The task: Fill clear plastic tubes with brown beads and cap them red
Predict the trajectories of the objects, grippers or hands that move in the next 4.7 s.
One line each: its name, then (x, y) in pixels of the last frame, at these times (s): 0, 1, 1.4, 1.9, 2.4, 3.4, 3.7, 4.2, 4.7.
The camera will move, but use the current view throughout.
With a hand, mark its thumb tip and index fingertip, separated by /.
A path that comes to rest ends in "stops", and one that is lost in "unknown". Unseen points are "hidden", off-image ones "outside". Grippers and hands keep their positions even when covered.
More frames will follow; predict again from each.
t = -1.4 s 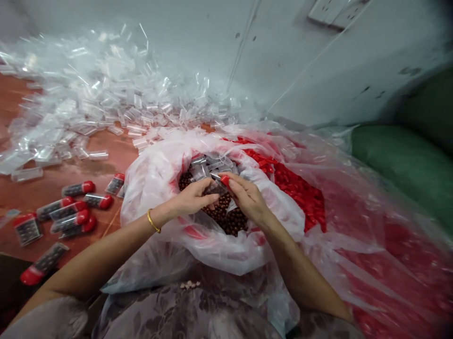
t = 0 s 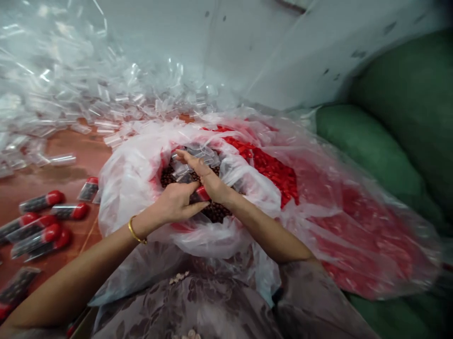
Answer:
clear plastic tube: hidden (189, 168) (193, 168) (199, 170) (206, 171) (198, 176) (199, 176) (196, 183) (196, 186)
red cap: hidden hidden (255, 167) (253, 167) (247, 170) (204, 168) (207, 172) (202, 175) (200, 180)
left hand: (209, 204)/(199, 201) (186, 185)/(187, 188) (200, 184)/(188, 180) (209, 179)/(209, 176) (214, 184)/(214, 175) (209, 190)/(206, 184) (204, 183)/(201, 179) (202, 192)/(202, 180) (198, 193)/(195, 191)

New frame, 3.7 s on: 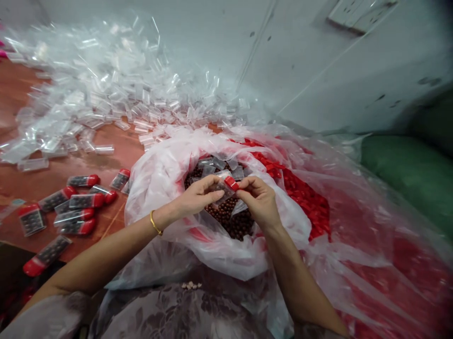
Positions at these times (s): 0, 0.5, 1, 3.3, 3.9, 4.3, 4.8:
clear plastic tube: (223, 186) (217, 191) (217, 194) (103, 179) stops
red cap: (231, 183) (225, 184) (223, 189) (113, 173) stops
clear plastic tube: hidden hidden hidden (207, 174) (209, 192) (220, 192) (236, 191)
red cap: hidden hidden hidden (328, 189) (257, 195) (261, 195) (268, 194)
left hand: (231, 194)/(226, 189) (223, 201)/(224, 189) (219, 202)/(216, 199) (201, 181)/(203, 187) (205, 195)/(215, 198) (208, 198)/(206, 203) (238, 201)/(242, 194)
right hand: (236, 189)/(238, 186) (230, 195)/(221, 179) (228, 198)/(220, 180) (299, 189)/(295, 185) (251, 195)/(254, 195) (254, 194)/(257, 194) (272, 190)/(265, 188)

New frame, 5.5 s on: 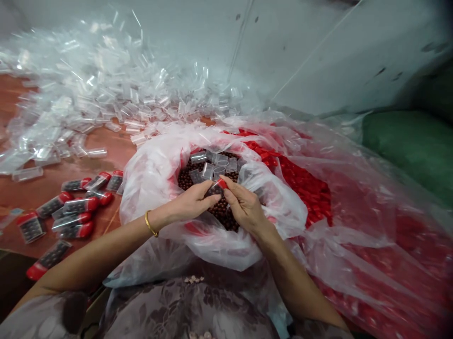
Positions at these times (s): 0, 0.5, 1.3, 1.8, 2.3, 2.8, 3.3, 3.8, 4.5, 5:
clear plastic tube: (214, 189) (214, 199) (148, 206) hidden hidden hidden hidden hidden hidden hidden
red cap: (222, 183) (221, 194) (154, 197) hidden hidden hidden hidden hidden hidden hidden
clear plastic tube: hidden hidden hidden hidden (200, 172) (198, 174) (216, 186) (223, 185) (198, 184) (222, 185)
red cap: hidden hidden hidden hidden hidden hidden hidden (283, 162) (268, 187) (248, 182)
left hand: (223, 197)/(215, 199) (222, 211)/(219, 204) (183, 207)/(182, 204) unknown
right hand: (225, 191)/(216, 176) (238, 170)/(216, 178) (277, 164)/(267, 156) (290, 184)/(293, 181) unknown

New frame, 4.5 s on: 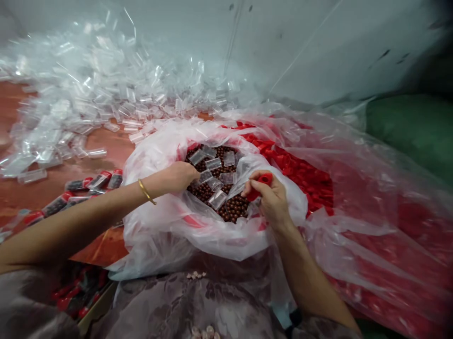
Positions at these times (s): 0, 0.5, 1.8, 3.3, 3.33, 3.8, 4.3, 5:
clear plastic tube: (196, 179) (220, 179) (202, 180) hidden hidden hidden hidden hidden
red cap: (265, 178) (246, 174) (210, 174) hidden hidden hidden hidden hidden
clear plastic tube: hidden hidden hidden (212, 196) (212, 196) (216, 180) (219, 180) (225, 178)
red cap: hidden hidden hidden (290, 158) (294, 156) (246, 170) (258, 170) (260, 171)
left hand: (190, 181)/(194, 185) (217, 187)/(222, 181) (218, 183)/(210, 185) (109, 192)/(113, 180) (119, 189)/(123, 178) (214, 195)/(219, 202) (191, 190)/(188, 195) (227, 188)/(228, 187)
right hand: (250, 181)/(251, 180) (243, 178)/(244, 176) (216, 186)/(207, 165) (281, 158)/(284, 158) (284, 156)/(288, 155) (239, 168)/(247, 169) (249, 168)/(256, 170) (261, 165)/(252, 167)

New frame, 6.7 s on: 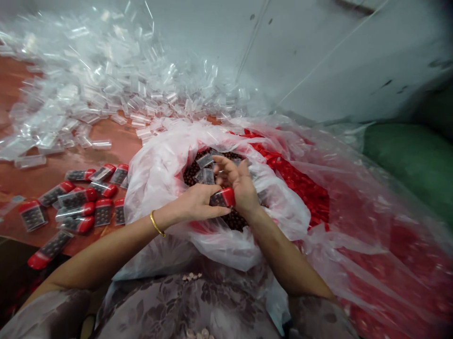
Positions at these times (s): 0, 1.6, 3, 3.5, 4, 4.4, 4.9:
clear plastic tube: (218, 199) hidden (84, 200) stops
red cap: (229, 197) hidden (97, 193) stops
clear plastic tube: hidden (214, 166) (222, 184) (225, 188) (221, 185) stops
red cap: hidden hidden (245, 181) (233, 179) (244, 171) (241, 175) (247, 182)
left hand: (232, 211)/(218, 207) (211, 180)/(211, 180) (234, 191)/(225, 186) (232, 195)/(227, 188) (226, 189)/(225, 187) (222, 188)/(222, 187) (227, 193)/(225, 187)

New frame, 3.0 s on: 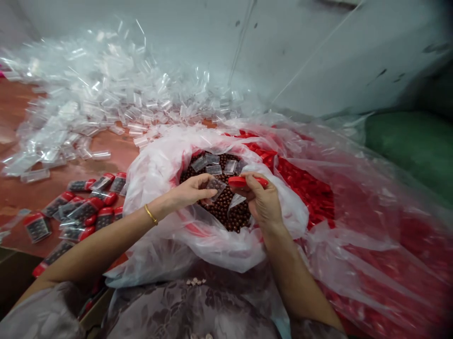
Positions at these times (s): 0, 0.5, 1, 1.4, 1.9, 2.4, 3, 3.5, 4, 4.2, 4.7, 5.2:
clear plastic tube: (214, 186) (217, 190) (213, 187) (212, 185) (212, 187) (211, 180) (210, 185) (209, 192) (211, 203) (208, 206) hidden hidden
red cap: (237, 182) (225, 180) (235, 173) (233, 177) (238, 183) (236, 178) (218, 177) (218, 188) (218, 201) (216, 205) hidden hidden
left hand: (225, 193)/(218, 188) (223, 196)/(220, 190) (216, 191)/(217, 190) (214, 190)/(214, 189) (218, 195)/(218, 189) (218, 192)/(216, 181) (220, 193)/(215, 190) (221, 200)/(214, 197) (220, 211)/(213, 206) (220, 214)/(212, 208) unknown
right hand: (247, 173)/(243, 175) (228, 188)/(229, 183) (236, 174)/(226, 173) (221, 185)/(219, 181) (220, 190)/(226, 189) (233, 172)/(227, 179) (222, 184)/(212, 169) (221, 195)/(210, 180) (212, 164)/(200, 158) (211, 169)/(189, 160) (288, 181)/(287, 178) (294, 174)/(290, 169)

